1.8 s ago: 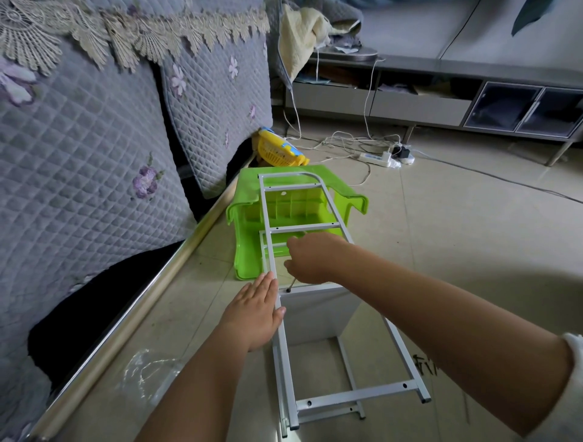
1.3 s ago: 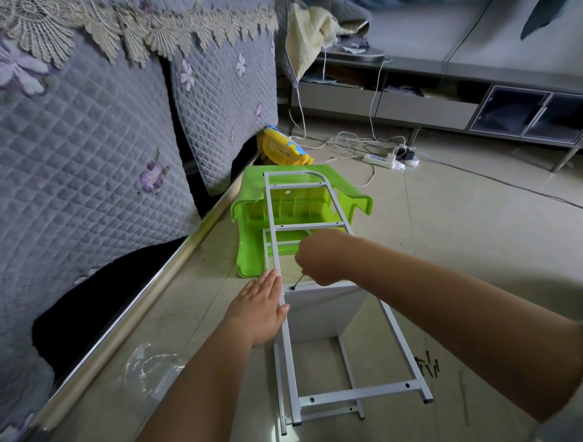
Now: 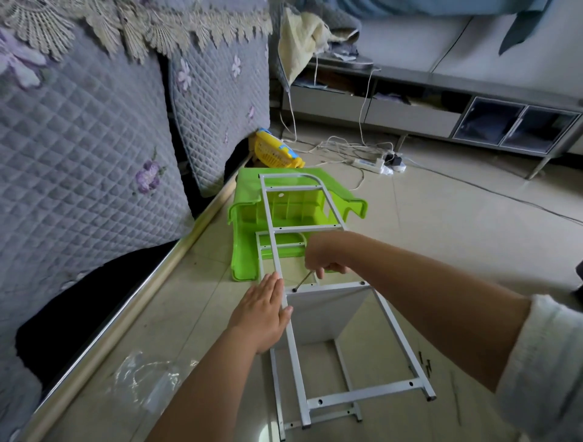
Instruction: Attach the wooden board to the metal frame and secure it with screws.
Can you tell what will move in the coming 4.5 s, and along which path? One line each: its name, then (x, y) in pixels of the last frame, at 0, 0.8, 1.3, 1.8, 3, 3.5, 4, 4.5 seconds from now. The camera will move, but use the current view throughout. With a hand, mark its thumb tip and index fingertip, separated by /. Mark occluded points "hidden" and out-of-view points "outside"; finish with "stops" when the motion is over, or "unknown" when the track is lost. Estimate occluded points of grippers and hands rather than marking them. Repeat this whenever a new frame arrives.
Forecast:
thin metal screwdriver: (303, 281) (313, 283) (302, 285) (306, 282) (332, 263) (391, 354) (415, 392) (435, 388)
left hand: (288, 301)/(278, 271) (288, 302)/(280, 271) (289, 300)/(279, 270) (287, 302)/(279, 271) (290, 304)/(290, 272) (336, 297)/(326, 267) (382, 305)/(362, 290) (372, 299)/(353, 282)
right hand: (312, 262)/(316, 272) (322, 271)/(331, 284) (302, 257)/(306, 265) (308, 272)/(329, 275) (335, 250)/(344, 265) (438, 346)/(435, 350) (421, 414)/(418, 408) (432, 398)/(435, 403)

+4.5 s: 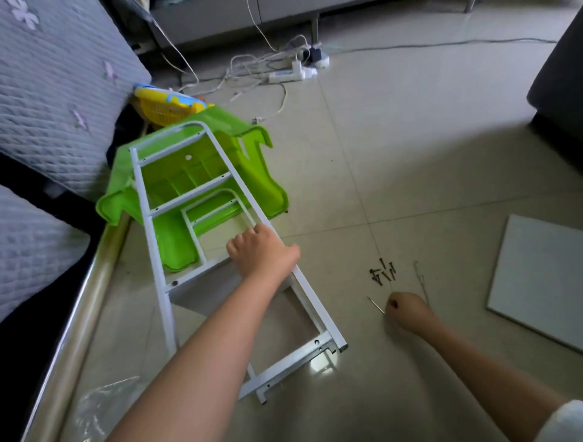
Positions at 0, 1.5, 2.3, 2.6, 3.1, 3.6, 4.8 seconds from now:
white metal rack frame: (223, 264) (124, 340) (170, 319) (173, 320) (170, 312) (168, 318) (297, 271)
thin metal screwdriver: (378, 306) (393, 322) stops
white wooden board: (542, 278) (542, 278) (542, 278) (542, 278) (542, 278) (542, 278) (573, 276)
left hand: (285, 245)/(262, 234) outside/(149, 401) (144, 391)/(160, 374) (122, 372)/(150, 355) (137, 395)/(149, 353) (201, 267)/(204, 255) (443, 281)/(431, 272)
right hand: (394, 304)/(395, 310) (180, 318)/(177, 290) (227, 324)/(239, 306) (225, 337)/(238, 325) (248, 337)/(226, 318) (255, 262)/(253, 251) (550, 311)/outside

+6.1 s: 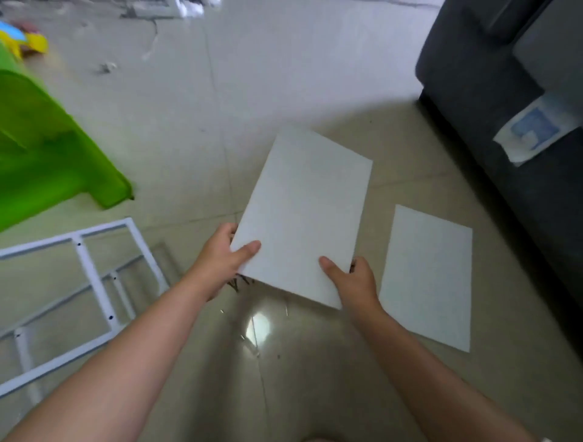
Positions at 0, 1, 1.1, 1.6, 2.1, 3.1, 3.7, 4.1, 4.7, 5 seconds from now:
white metal rack frame: (68, 301) outside outside outside outside outside outside outside outside outside
white wooden board: (303, 215) hidden hidden hidden hidden outside hidden hidden hidden hidden
left hand: (256, 239)/(248, 229) outside outside outside outside outside outside outside outside outside
right hand: (319, 259)/(338, 259) (79, 295)/(156, 273) (44, 330)/(125, 295) outside outside (149, 328)/(158, 351) outside (13, 279)/outside outside outside

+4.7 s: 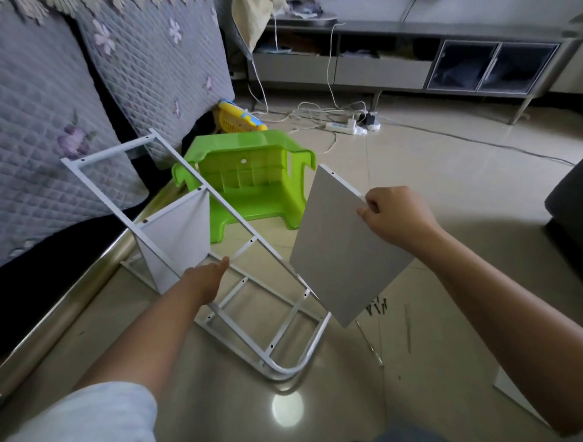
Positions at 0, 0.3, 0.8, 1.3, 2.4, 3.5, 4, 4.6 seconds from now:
white metal rack frame: (210, 255) (197, 255) (201, 250) (200, 246) (201, 245) (196, 247) (193, 239) (190, 230)
white wooden board: (346, 246) (337, 236) (330, 240) (317, 246) (307, 251) (278, 247) (271, 247) (234, 254)
left hand: (208, 277)/(228, 251) (192, 284)/(216, 255) (178, 272)/(209, 250) (179, 276)/(199, 245) (175, 269)/(171, 253) (166, 253)/(157, 253) (163, 241)/(154, 247) (169, 231)/(159, 231)
right hand: (362, 202)/(379, 214) (356, 201)/(374, 215) (351, 208)/(369, 222) (337, 212)/(354, 225) (304, 217)/(307, 224) (284, 220)/(284, 221) (290, 230)/(297, 226) (242, 225)/(246, 222)

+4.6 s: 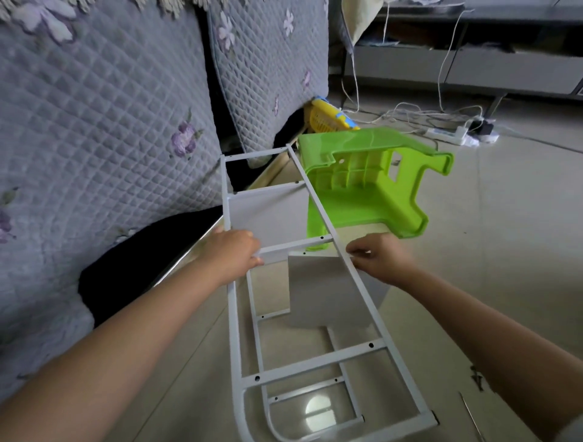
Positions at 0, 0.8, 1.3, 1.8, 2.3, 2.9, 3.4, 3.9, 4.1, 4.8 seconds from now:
white metal rack frame: (287, 251) (285, 254) (283, 248) (283, 252) (283, 250) (285, 247) (278, 245) stops
white wooden board: (332, 290) (305, 290) (287, 282) (283, 278) (284, 277) (282, 279) (276, 276) stops
left hand: (266, 250)/(254, 247) (262, 252)/(252, 255) (260, 251)/(250, 249) (261, 250)/(254, 250) (258, 249)/(253, 249) (258, 255)/(253, 251) (240, 250)/(229, 242) (230, 249)/(232, 251) stops
right hand: (347, 256)/(350, 253) (350, 265)/(362, 264) (331, 259)/(328, 257) (329, 255)/(324, 249) (326, 250)/(320, 242) (329, 251)/(321, 242) (320, 236)/(314, 229) (317, 237)/(317, 228) (318, 238)/(320, 230) (318, 237)/(311, 220)

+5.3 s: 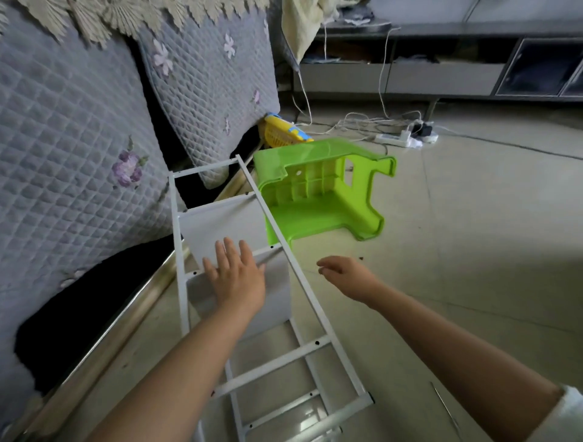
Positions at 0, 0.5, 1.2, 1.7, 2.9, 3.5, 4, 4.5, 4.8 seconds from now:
white metal rack frame: (241, 269) (245, 287) (243, 292) (246, 288) (241, 269) (242, 272) (242, 272) (240, 274) (242, 281)
small black screw: hidden hidden (441, 369) (424, 340) (279, 251) stops
left hand: (259, 260)/(239, 236) (288, 258)/(264, 247) (291, 262)/(272, 236) (297, 255)/(275, 239) (228, 276)/(241, 265) (230, 299)/(246, 279) (234, 269)/(247, 256) (235, 270)/(236, 271) (255, 267)/(261, 227)
right hand: (323, 269)/(316, 263) (436, 390)/(433, 387) (442, 385)/(439, 367) (426, 346)/(422, 344) (283, 242)/(278, 239) (280, 246)/(275, 248) (285, 247)/(281, 255) (268, 243)/(279, 249) (316, 267)/(310, 275)

